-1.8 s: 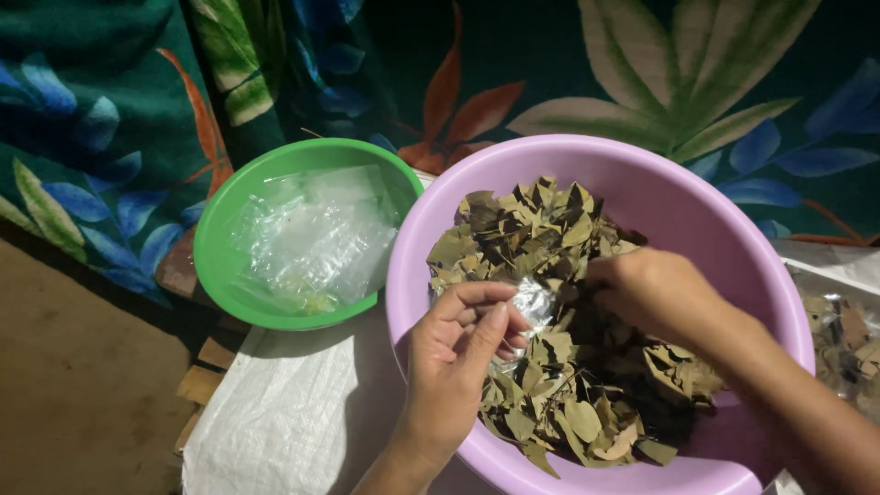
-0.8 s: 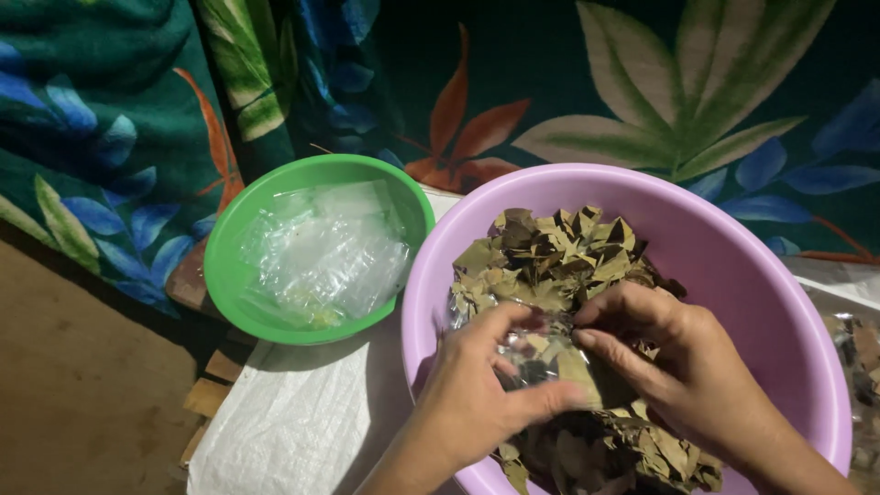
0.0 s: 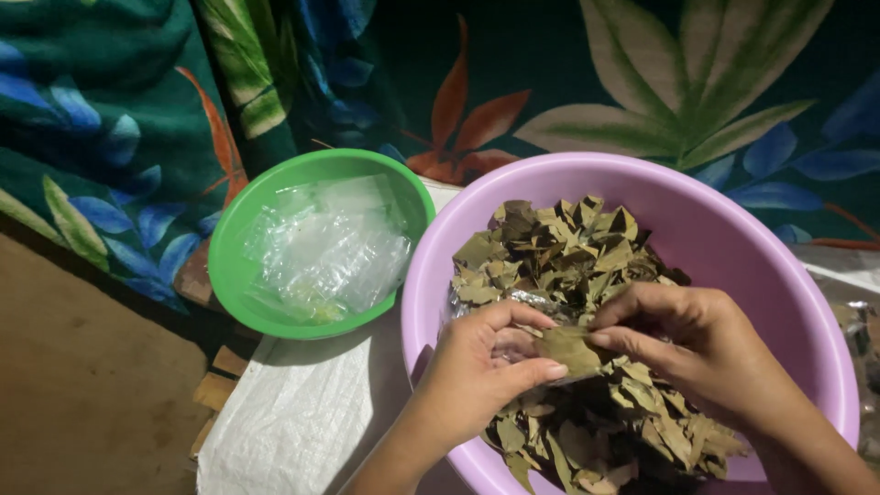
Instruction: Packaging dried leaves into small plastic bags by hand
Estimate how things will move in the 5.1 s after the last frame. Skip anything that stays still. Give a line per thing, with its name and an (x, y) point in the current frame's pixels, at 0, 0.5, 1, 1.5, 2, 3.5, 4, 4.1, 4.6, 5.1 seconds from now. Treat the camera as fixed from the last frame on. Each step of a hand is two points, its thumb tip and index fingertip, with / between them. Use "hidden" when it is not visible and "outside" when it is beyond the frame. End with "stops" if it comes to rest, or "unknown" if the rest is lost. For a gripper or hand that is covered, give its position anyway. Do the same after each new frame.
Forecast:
small clear plastic bag: (553, 355) (548, 372) (545, 348) (563, 347) (558, 341) hidden hidden hidden hidden hidden
dried leaf: (569, 352) (551, 355) (553, 340) (571, 341) (560, 339) hidden hidden hidden hidden hidden
left hand: (564, 371)/(553, 333) (572, 385)/(566, 321) (574, 368)/(565, 331) (543, 329)/(529, 371) (536, 327)/(521, 368) (568, 367)/(566, 353) (566, 358)/(563, 346) (569, 355)/(566, 342) (540, 324)/(550, 315) (539, 327)/(552, 318)
right hand: (594, 343)/(596, 344) (579, 351)/(581, 355) (580, 349)/(573, 329) (600, 325)/(596, 304) (584, 330)/(588, 323) unknown

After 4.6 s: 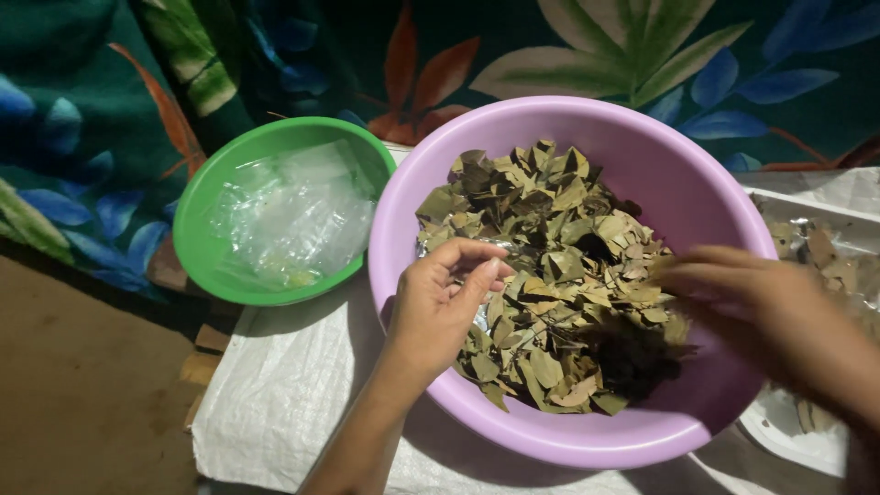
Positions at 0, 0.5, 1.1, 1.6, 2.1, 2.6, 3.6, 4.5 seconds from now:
dried leaf: hidden hidden (541, 275) (489, 253) (483, 268) (486, 248) hidden hidden
left hand: (496, 263)/(506, 254) (494, 265)/(506, 256) (527, 298)/(524, 262) (494, 269)/(487, 279) (485, 277)/(489, 283) (449, 246)/(490, 232) (393, 271)/(420, 176) (431, 236)/(471, 243)
right hand: (675, 308)/(645, 289) (560, 278)/(539, 255) (555, 257)/(540, 236) (505, 278)/(481, 237) (494, 295)/(474, 259) (499, 265)/(480, 243) (521, 255)/(507, 255) (557, 274)/(538, 296)

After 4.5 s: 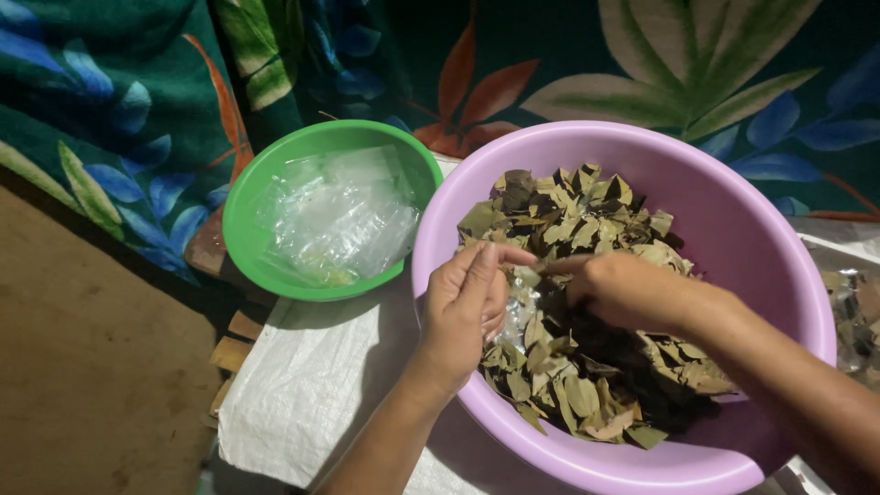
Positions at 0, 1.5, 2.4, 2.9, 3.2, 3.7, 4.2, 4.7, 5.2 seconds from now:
small clear plastic bag: hidden hidden (541, 273) (551, 277) (564, 278) (578, 298) (558, 283) (572, 273) (611, 354)
dried leaf: hidden hidden (578, 270) (601, 262) (641, 240) (630, 278) (643, 254) (634, 254) (708, 366)
left hand: (493, 249)/(532, 261) (529, 265)/(540, 257) (550, 286)/(518, 225) (539, 276)/(543, 265) (561, 302)/(558, 285) (565, 305)/(566, 299) (547, 289)/(550, 272) (557, 297)/(559, 286) (588, 349)/(592, 340)
right hand: (600, 300)/(579, 319) (619, 237)/(616, 223) (574, 285)/(551, 270) (601, 273)/(581, 227) (645, 260)/(656, 196) (626, 301)/(619, 293) (651, 247)/(648, 193) (649, 290)/(649, 192) (727, 378)/(710, 345)

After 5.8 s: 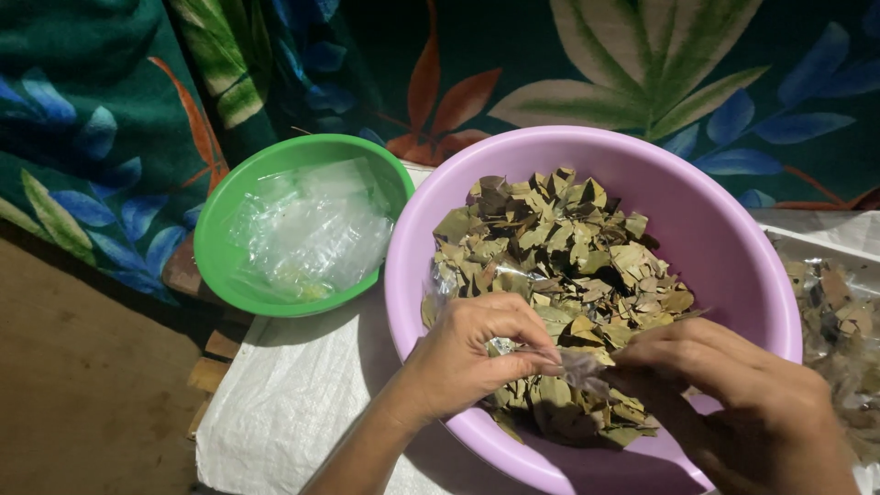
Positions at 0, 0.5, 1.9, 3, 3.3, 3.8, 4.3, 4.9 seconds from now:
small clear plastic bag: (575, 366) (569, 362) (574, 351) (581, 315) (587, 312) (578, 314) (558, 315) (562, 320)
dried leaf: (622, 377) (603, 356) (640, 343) (604, 311) (607, 316) (588, 311) (565, 306) (559, 313)
left hand: (557, 366)/(558, 357) (555, 365)/(561, 347) (563, 347)/(553, 344) (575, 309)/(570, 304) (569, 308)/(573, 290) (567, 322)/(568, 305) (571, 323)/(563, 268) (578, 332)/(542, 240)
right hand: (625, 388)/(619, 365) (607, 373)/(592, 338) (662, 363)/(678, 357) (628, 328)/(622, 324) (628, 328)/(619, 321) (625, 309)/(623, 275) (590, 325)/(585, 311) (588, 317)/(585, 314)

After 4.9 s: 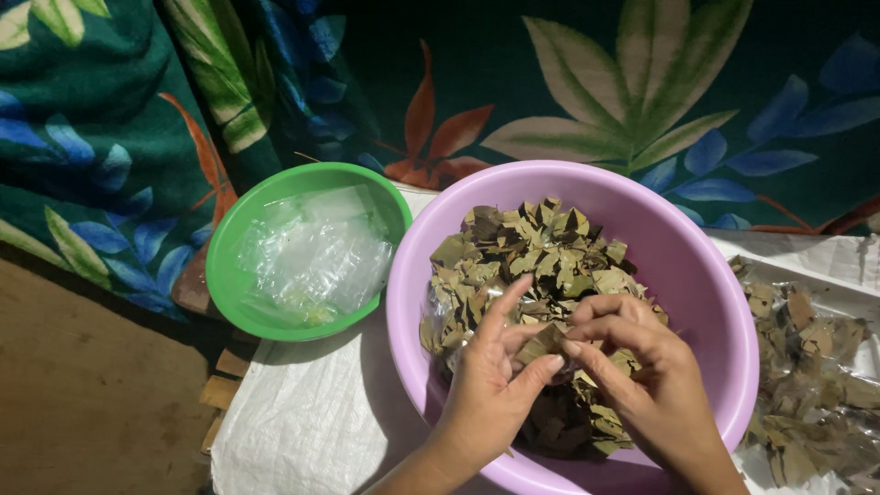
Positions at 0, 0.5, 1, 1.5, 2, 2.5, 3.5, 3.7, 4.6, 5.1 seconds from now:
small clear plastic bag: (545, 352) (539, 352) (551, 362) (554, 356) (552, 375) (546, 364) (544, 360) (529, 333) (494, 333) (500, 343)
dried leaf: (542, 345) (531, 353) (534, 361) (544, 355) (547, 371) hidden hidden hidden hidden hidden
left hand: (558, 364)/(527, 278) (557, 380)/(553, 311) (561, 377)/(561, 354) (544, 360)/(551, 334) (562, 376)/(560, 364) (545, 366)/(547, 353) (553, 374)/(537, 340) (554, 364)/(532, 305) (505, 343)/(516, 322) (515, 355)/(520, 344)
right hand: (568, 349)/(566, 346) (583, 347)/(587, 340) (596, 342)/(565, 344) (594, 373)/(589, 367) (576, 395)/(575, 367) (575, 370)/(569, 339) (562, 372)/(569, 370) (541, 347)/(553, 328) (577, 330)/(577, 328) (584, 326)/(563, 324)

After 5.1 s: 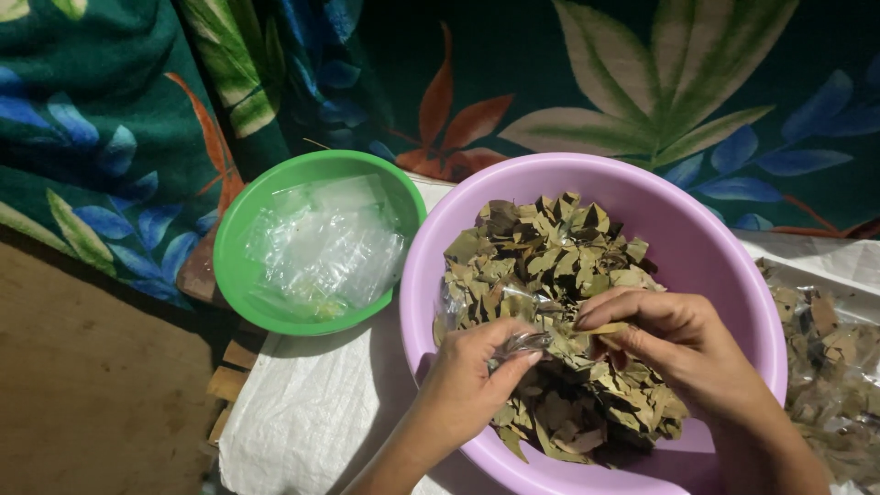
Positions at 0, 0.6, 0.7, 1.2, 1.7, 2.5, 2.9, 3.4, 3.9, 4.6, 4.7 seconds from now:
small clear plastic bag: (520, 345) (529, 357) (533, 361) (531, 357) (536, 362) (537, 374) (535, 375) (542, 367) stops
dried leaf: (602, 329) (601, 349) (590, 335) (603, 350) (601, 339) (556, 363) (559, 368) (586, 355) (569, 372) hidden hidden
left hand: (536, 359)/(541, 347) (518, 366)/(538, 356) (525, 369)/(529, 372) (551, 368)/(548, 358) (547, 377)/(548, 362) (551, 381)/(557, 365) (556, 386)/(548, 381) (562, 384)/(562, 360) (541, 382)/(563, 361) (526, 377)/(554, 362) (550, 376)/(543, 381)
right hand: (610, 331)/(588, 328) (607, 346)/(586, 346) (590, 331)/(581, 343) (614, 355)/(589, 334) (610, 357)/(593, 332) (556, 369)/(574, 369) (565, 391)/(548, 350) (607, 379)/(580, 336) (612, 386)/(577, 370) (584, 378)/(558, 356) (590, 371)/(557, 358)

